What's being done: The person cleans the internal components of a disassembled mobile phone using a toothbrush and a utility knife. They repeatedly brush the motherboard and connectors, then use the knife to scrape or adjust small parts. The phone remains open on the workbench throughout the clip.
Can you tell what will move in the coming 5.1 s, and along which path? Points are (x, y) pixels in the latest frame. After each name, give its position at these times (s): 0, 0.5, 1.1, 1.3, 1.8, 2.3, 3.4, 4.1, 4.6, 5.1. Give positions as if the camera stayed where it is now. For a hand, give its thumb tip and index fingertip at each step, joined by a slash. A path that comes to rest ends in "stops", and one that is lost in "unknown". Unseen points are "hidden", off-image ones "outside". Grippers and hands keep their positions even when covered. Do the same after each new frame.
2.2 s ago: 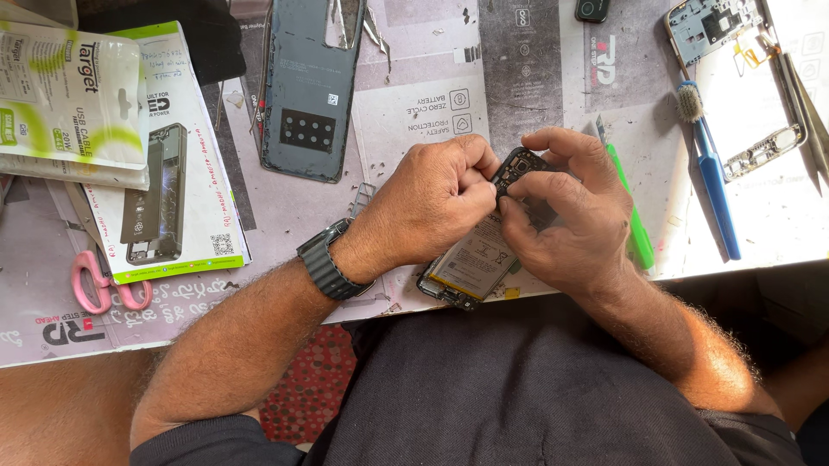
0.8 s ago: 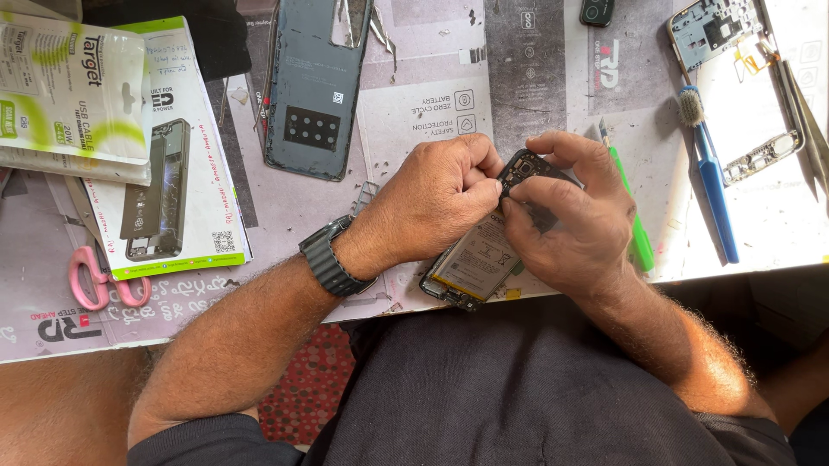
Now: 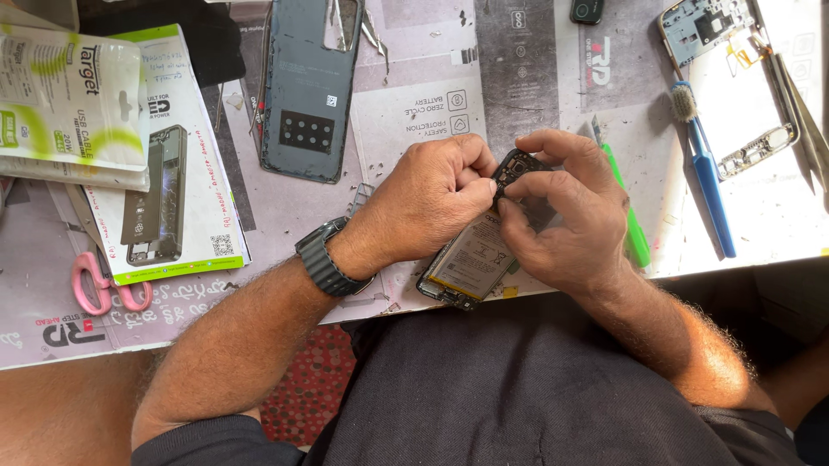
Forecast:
opened phone with exposed battery and motherboard: (486, 233) (503, 215) (506, 222) (503, 225) (500, 225) (499, 225) (500, 222) (500, 213) (515, 203) (514, 205)
left hand: (488, 187)/(489, 191) (491, 167)/(491, 170) (487, 168)/(495, 177) (489, 171)/(492, 183) (487, 170)/(490, 182) (488, 174)/(486, 183) (485, 173)/(485, 178) (486, 169)/(487, 168) (486, 164)/(490, 161) (486, 166)/(490, 157)
right hand: (509, 200)/(515, 188) (522, 189)/(540, 172) (513, 186)/(518, 173) (508, 190)/(517, 177) (505, 195)/(513, 180) (503, 199)/(516, 186) (515, 191)/(523, 180) (527, 172)/(536, 166) (526, 164)/(538, 154) (525, 164)/(529, 157)

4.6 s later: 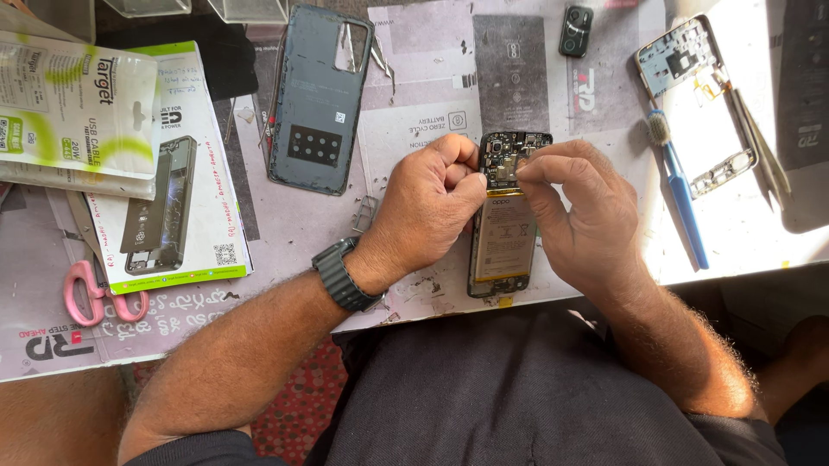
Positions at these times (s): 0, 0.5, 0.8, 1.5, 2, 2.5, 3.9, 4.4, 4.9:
right hand: (520, 178)/(532, 170) (518, 179)/(522, 173) (565, 166)/(572, 158) (523, 200)/(524, 186) (539, 185)/(547, 174) (545, 164)/(545, 153) (510, 184)/(520, 162) (500, 186)/(504, 167) (506, 181)/(513, 169)

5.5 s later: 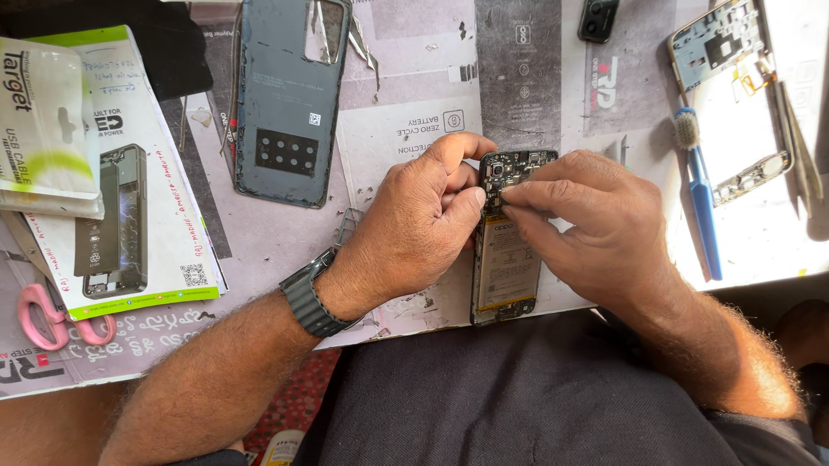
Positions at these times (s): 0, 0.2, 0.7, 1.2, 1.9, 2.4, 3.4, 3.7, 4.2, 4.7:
opened phone with exposed battery and motherboard: (510, 236) (513, 236) (510, 237) (508, 237) (507, 239) (508, 237) (501, 240) (499, 244) (516, 250) (515, 260)
left hand: (478, 192)/(490, 149) (479, 192)/(492, 149) (477, 192)/(490, 144) (489, 195)/(482, 204) (487, 196)/(478, 209) (469, 200)/(477, 147) (470, 195)/(483, 150) (468, 202)/(479, 158) (494, 196)/(501, 152) (487, 213)/(499, 161)
right hand: (510, 206)/(512, 191) (510, 208)/(512, 194) (505, 212)/(507, 199) (506, 203)/(510, 192) (503, 202)/(512, 191) (507, 207)/(512, 195) (497, 209)/(500, 198) (500, 213)/(504, 203) (515, 208)/(514, 191) (511, 223)/(508, 207)

